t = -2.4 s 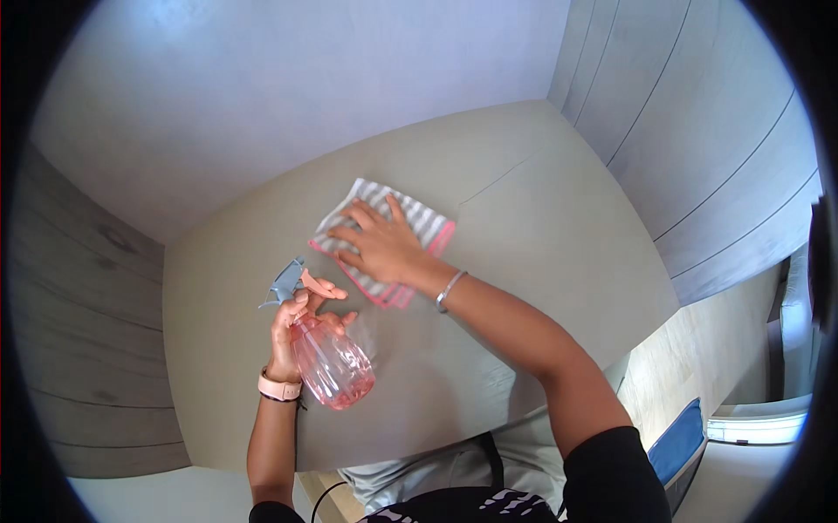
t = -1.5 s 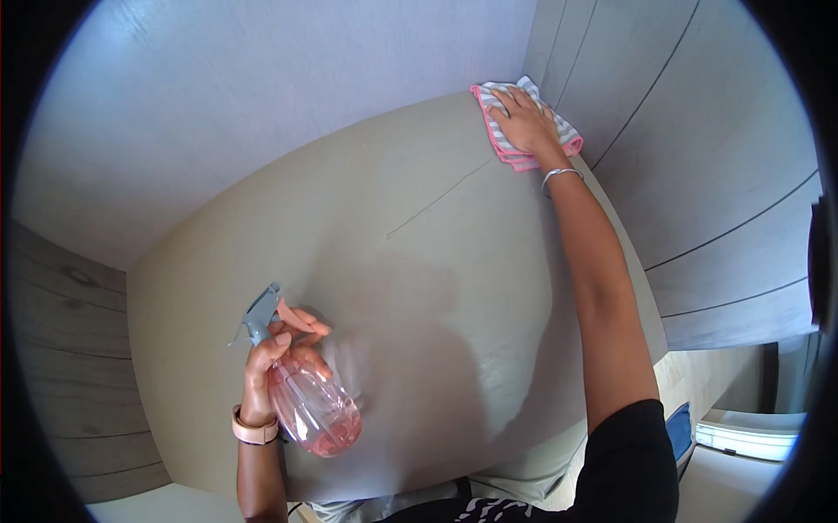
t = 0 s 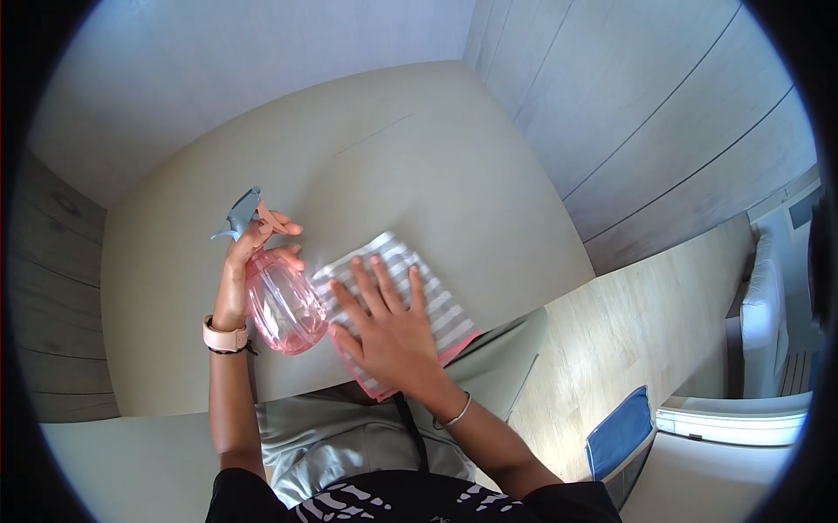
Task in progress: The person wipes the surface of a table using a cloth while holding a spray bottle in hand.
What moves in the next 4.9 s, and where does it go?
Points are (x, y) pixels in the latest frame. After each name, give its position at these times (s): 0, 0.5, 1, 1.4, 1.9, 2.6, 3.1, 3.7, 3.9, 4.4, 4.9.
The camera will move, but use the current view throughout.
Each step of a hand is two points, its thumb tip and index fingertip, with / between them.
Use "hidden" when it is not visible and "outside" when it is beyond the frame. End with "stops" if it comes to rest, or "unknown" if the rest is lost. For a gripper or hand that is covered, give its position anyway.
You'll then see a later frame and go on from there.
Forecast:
pink spray bottle: (279, 290) (291, 303) (294, 294) (306, 314) (327, 337) (286, 275) (291, 278) (291, 278) (291, 278) (291, 278) (293, 386)
striped cloth with pink trim: (393, 314) (537, 267) (429, 231) (435, 333) (545, 255) (408, 238) (460, 338) (506, 312) (448, 336) (423, 309) (348, 233)
left hand: (257, 225)/(283, 221) (284, 235)/(306, 236) (289, 229)/(310, 235) (306, 262)/(327, 261) (323, 272)/(334, 272) (297, 264)/(271, 225) (293, 402)/(272, 364) outside outside (299, 368)/(217, 319) (319, 393)/(267, 337)
right hand: (341, 326)/(344, 280) (497, 253)/(511, 221) (381, 230)/(387, 194) (393, 356)/(386, 314) (513, 243)/(522, 213) (366, 246)/(362, 209) (425, 355)/(421, 313) (477, 297)/(493, 267) (411, 337)/(419, 296) (379, 310)/(376, 270) (308, 234)/(302, 204)

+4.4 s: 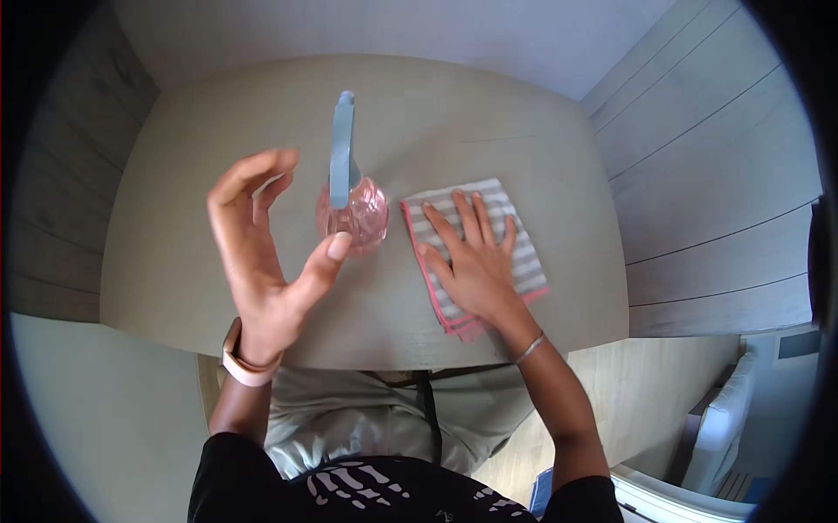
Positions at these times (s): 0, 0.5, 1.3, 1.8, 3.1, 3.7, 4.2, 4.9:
pink spray bottle: (350, 205) (309, 317) (310, 282) (293, 296) (336, 335) (352, 327) (326, 330) (280, 332)
striped cloth with pink trim: (475, 255) (409, 165) (476, 209) (517, 239) (576, 292) (571, 297) (546, 297) (472, 298)
left hand: (341, 244)/(261, 154) (349, 297)/(308, 211) (295, 282)/(296, 235) (310, 214)/(320, 205) (384, 259)/(391, 241) (417, 252)/(420, 238) (376, 254)/(380, 235) (262, 222)/(290, 202)
right hand: (428, 245)/(434, 204) (368, 154)/(367, 127) unknown

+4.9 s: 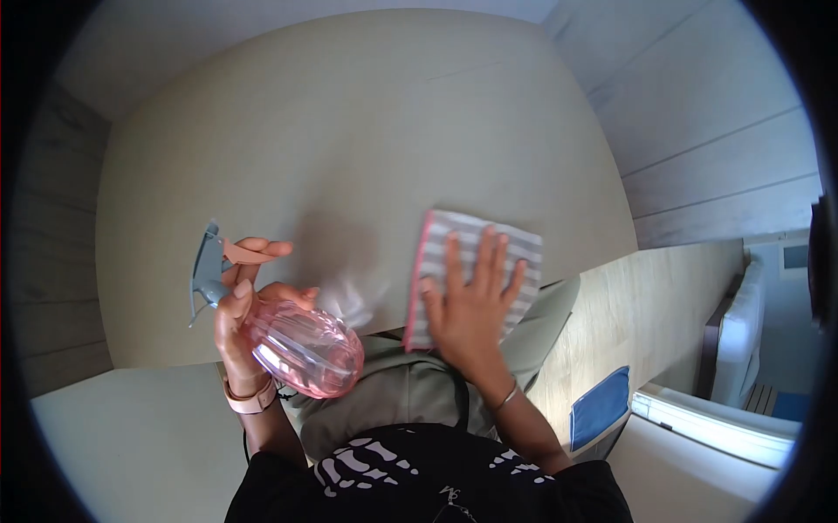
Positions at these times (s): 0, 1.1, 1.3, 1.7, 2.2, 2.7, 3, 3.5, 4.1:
pink spray bottle: (291, 340) (193, 186) (215, 153) (199, 222) (195, 223) (196, 230) (194, 218) stops
striped cloth with pink trim: (471, 281) (489, 76) (404, 70) (382, 225) (532, 123) (296, 123) (303, 39) (538, 71) (371, 149)
left hand: (236, 276)/(260, 233) (147, 122)/(188, 106) (168, 91)/(209, 81) (156, 149)/(192, 118) (153, 154)/(191, 130) (144, 164)/(183, 134) (142, 155)/(183, 121) (162, 145)/(200, 120) (160, 150)/(194, 130)
right hand: (433, 278)/(456, 231) (451, 65)/(458, 39) (353, 77)/(353, 43) (335, 263)/(317, 203) (493, 98)/(510, 73) (241, 140)/(237, 101) (246, 57)/(247, 26) (499, 44)/(515, 27) (310, 165)/(315, 111)

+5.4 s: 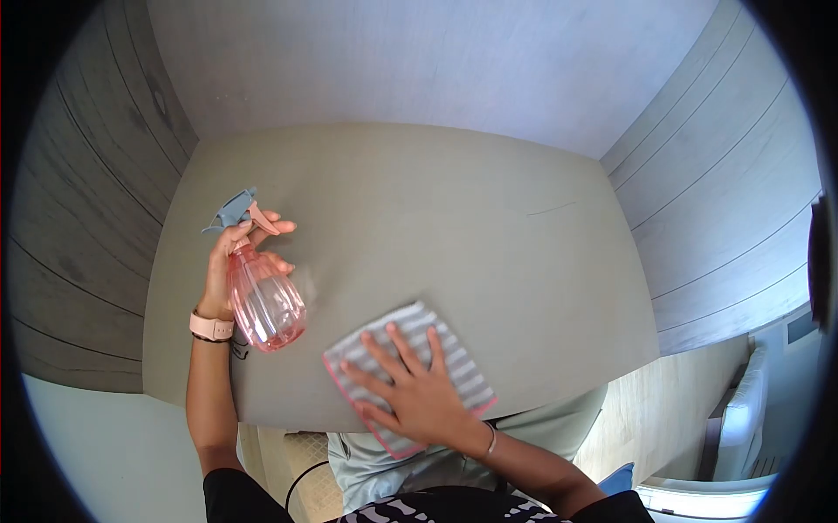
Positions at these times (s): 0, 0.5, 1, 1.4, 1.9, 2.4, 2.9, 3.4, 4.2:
pink spray bottle: (262, 289) (263, 283) (258, 298) (259, 288) (262, 285) (263, 283) (260, 287) (263, 285) (433, 367)
striped cloth with pink trim: (409, 377) (535, 300) (394, 285) (348, 405) (351, 230) (465, 169) (471, 204) (373, 360) (587, 364)
left hand: (242, 225)/(273, 221) (248, 218)/(274, 221) (238, 225)/(268, 224) (240, 220)/(268, 219) (238, 216)/(270, 213) (245, 217)/(274, 217) (243, 217)/(273, 220) (249, 214)/(280, 220) (482, 310)/(484, 326)
right hand: (366, 409)/(352, 368) (502, 295)/(507, 264) (346, 290)/(344, 251) (320, 451)/(286, 421) (311, 240)/(304, 212) (429, 162)/(430, 141) (429, 195)/(436, 170) (330, 394)/(307, 351) (600, 345)/(607, 312)

